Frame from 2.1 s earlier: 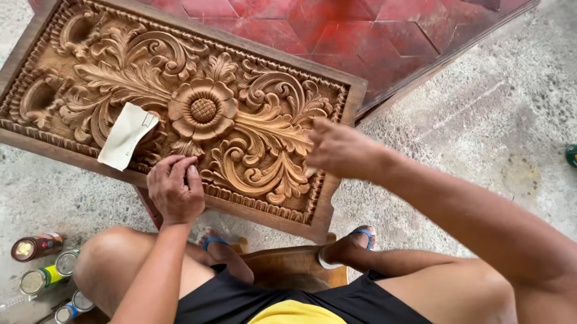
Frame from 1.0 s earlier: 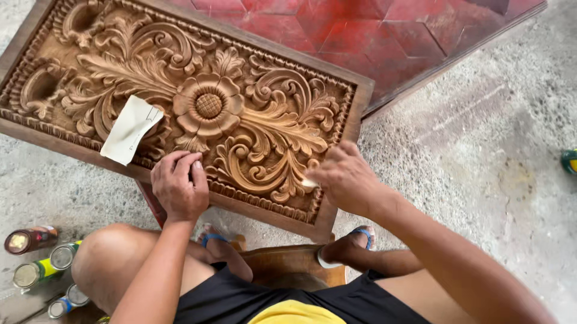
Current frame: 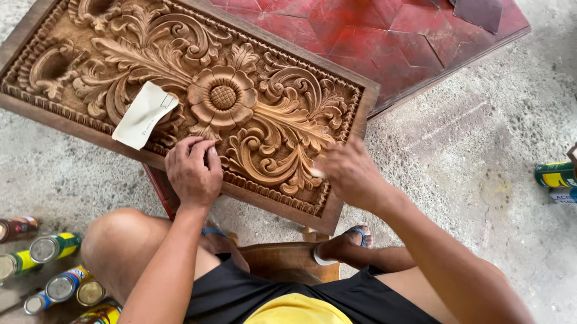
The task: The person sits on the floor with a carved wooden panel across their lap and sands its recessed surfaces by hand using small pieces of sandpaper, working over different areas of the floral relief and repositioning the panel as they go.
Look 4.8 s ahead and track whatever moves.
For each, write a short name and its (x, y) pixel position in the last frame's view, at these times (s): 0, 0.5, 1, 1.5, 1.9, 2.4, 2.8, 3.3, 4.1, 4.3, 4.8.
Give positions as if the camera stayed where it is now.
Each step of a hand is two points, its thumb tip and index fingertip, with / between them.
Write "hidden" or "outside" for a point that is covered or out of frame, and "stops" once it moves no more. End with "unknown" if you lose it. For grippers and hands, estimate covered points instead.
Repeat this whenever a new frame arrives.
small square sandpaper piece: (318, 172) (303, 181) (300, 156) (303, 152) (302, 178) (323, 192) (313, 171) (317, 175) (309, 177) (318, 171) (300, 174)
left hand: (213, 145)/(211, 139) (221, 148)/(216, 140) (225, 148)/(222, 143) (227, 145)/(223, 141) (227, 145)/(222, 141) (284, 194)/(285, 190) (312, 177)/(321, 171) (304, 166)/(320, 168) (299, 170)/(300, 172) (314, 165)/(316, 166) (304, 170)/(307, 170)
right hand: (321, 173)/(303, 161) (317, 180)/(302, 161) (318, 171)/(300, 160) (315, 167)/(299, 154) (322, 172)/(302, 156) (321, 196)/(313, 198) (367, 166)/(353, 168) (345, 160)/(362, 143) stops

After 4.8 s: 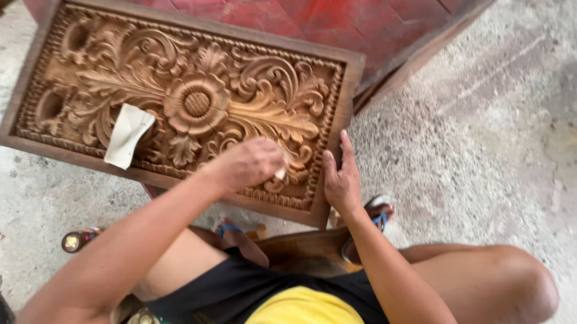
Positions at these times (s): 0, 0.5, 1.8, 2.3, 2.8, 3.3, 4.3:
small square sandpaper piece: (281, 170) (297, 176) (307, 159) (311, 167) (308, 152) (309, 168) (306, 162)
left hand: (285, 165)/(289, 165) (290, 167)/(296, 164) (301, 165)/(307, 150) (306, 171)/(311, 156) (302, 170)/(310, 158) (304, 172)/(310, 159) (225, 319)/(218, 307)
right hand: (325, 150)/(344, 128) (326, 152)/(345, 130) (327, 149)/(344, 127) (325, 152)/(343, 131) (326, 150)/(345, 128) (330, 154)/(347, 133) (323, 171)/(307, 155)

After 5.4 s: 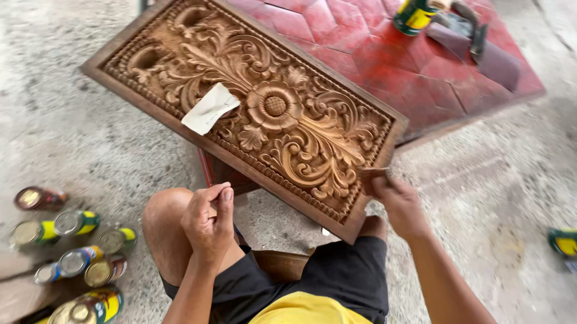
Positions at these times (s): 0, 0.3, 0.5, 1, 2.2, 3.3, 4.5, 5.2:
carved wooden floral panel: (263, 101) (263, 101) (263, 101) (263, 101) (263, 101) (276, 102) (274, 99) (272, 97)
small square sandpaper piece: (373, 180) (361, 141) (365, 160) (333, 183) (336, 203) (392, 176) (340, 182) (283, 82)
long rectangular sandpaper piece: (210, 109) (210, 109) (210, 109) (210, 109) (210, 109) (210, 109) (210, 109) (230, 59)
left hand: (231, 191)/(228, 186) (257, 189)/(253, 187) (254, 179)/(251, 177) (255, 187)/(253, 184) (248, 215)/(240, 207) (252, 159)/(217, 150) (222, 139)/(199, 123) (245, 55)/(239, 44)
right hand: (375, 180)/(362, 172) (372, 139)/(360, 139) (366, 155)/(353, 153) (341, 193)/(333, 176) (350, 206)/(332, 191) (390, 172)/(385, 172) (335, 185)/(330, 169) (341, 157)/(342, 138)

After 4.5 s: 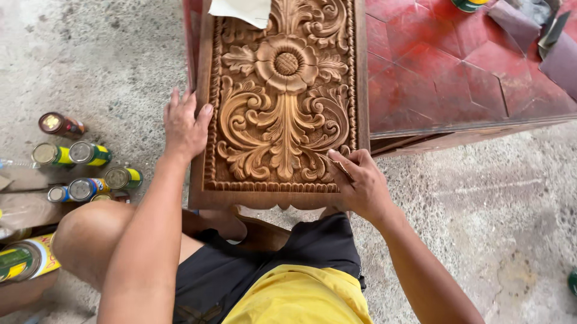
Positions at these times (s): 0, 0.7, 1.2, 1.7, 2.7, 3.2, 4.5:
small square sandpaper piece: (341, 168) (299, 44) stops
long rectangular sandpaper piece: (240, 8) (253, 7) (341, 159) (316, 159) (303, 155) (312, 166) (319, 165)
left hand: (218, 95)/(198, 75) (261, 6)/outside (331, 136)/(341, 146) (221, 98)/(174, 74) (220, 104)/(186, 92) (220, 106)/(186, 94) (221, 107)/(191, 99)
right hand: (332, 169)/(330, 151) (344, 139)/(350, 118) (363, 148)/(339, 129) (325, 169)/(310, 149) (316, 160)/(302, 145) (329, 182)/(314, 151) (336, 168)/(318, 157)

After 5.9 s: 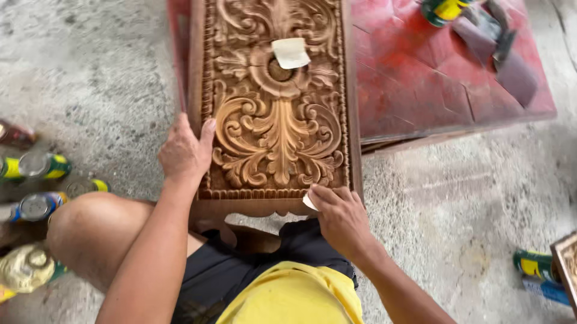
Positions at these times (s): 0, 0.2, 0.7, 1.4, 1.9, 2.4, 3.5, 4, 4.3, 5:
carved wooden floral panel: (279, 68) (278, 74) (278, 71) (279, 77) (279, 75) (279, 74) (291, 74) (299, 74) (298, 73) (295, 77)
long rectangular sandpaper piece: (312, 200) (296, 192) (293, 183) (292, 185) (344, 161) (318, 192) (314, 241) (318, 182) (311, 182) (318, 196)
left hand: (217, 112)/(180, 102) (217, 114)/(178, 103) (215, 115)/(178, 107) (215, 114)/(177, 105) (217, 112)/(179, 104) (213, 116)/(178, 109) (305, 222)/(305, 195) (306, 185)/(324, 172) (299, 178)/(318, 173) (307, 192)/(324, 182)
right hand: (322, 201)/(311, 183) (309, 197)/(299, 179) (306, 195)/(298, 176) (308, 196)/(297, 176) (336, 172)/(322, 166) (332, 192)/(322, 179) (321, 225)/(308, 224) (344, 176)/(353, 165) (341, 177)/(344, 168) (343, 177)/(342, 171)

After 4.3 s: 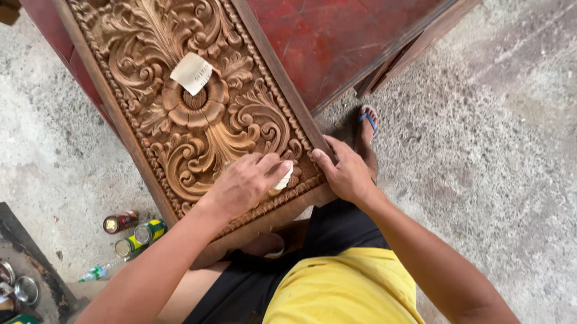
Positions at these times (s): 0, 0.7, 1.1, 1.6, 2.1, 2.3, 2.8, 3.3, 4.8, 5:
long rectangular sandpaper piece: (283, 177) (299, 185) (303, 189) (297, 178) (295, 176) (295, 180) (293, 188) (293, 187) (303, 186) (293, 198)
left hand: (269, 180)/(285, 165) (285, 187)/(299, 168) (288, 190)/(295, 177) (278, 185)/(292, 172) (287, 183)/(299, 171) (283, 183)/(293, 169) (290, 186)/(295, 177) (291, 187)/(297, 178) (289, 198)/(295, 177) (290, 198)/(292, 182)
right hand: (317, 152)/(323, 135) (319, 149)/(324, 139) (317, 148)/(322, 137) (315, 148)/(320, 138) (314, 147)/(320, 136) (313, 146)/(321, 135) (312, 144)/(322, 131) (311, 144)/(321, 132) (308, 144)/(323, 131) (306, 142)/(322, 128)

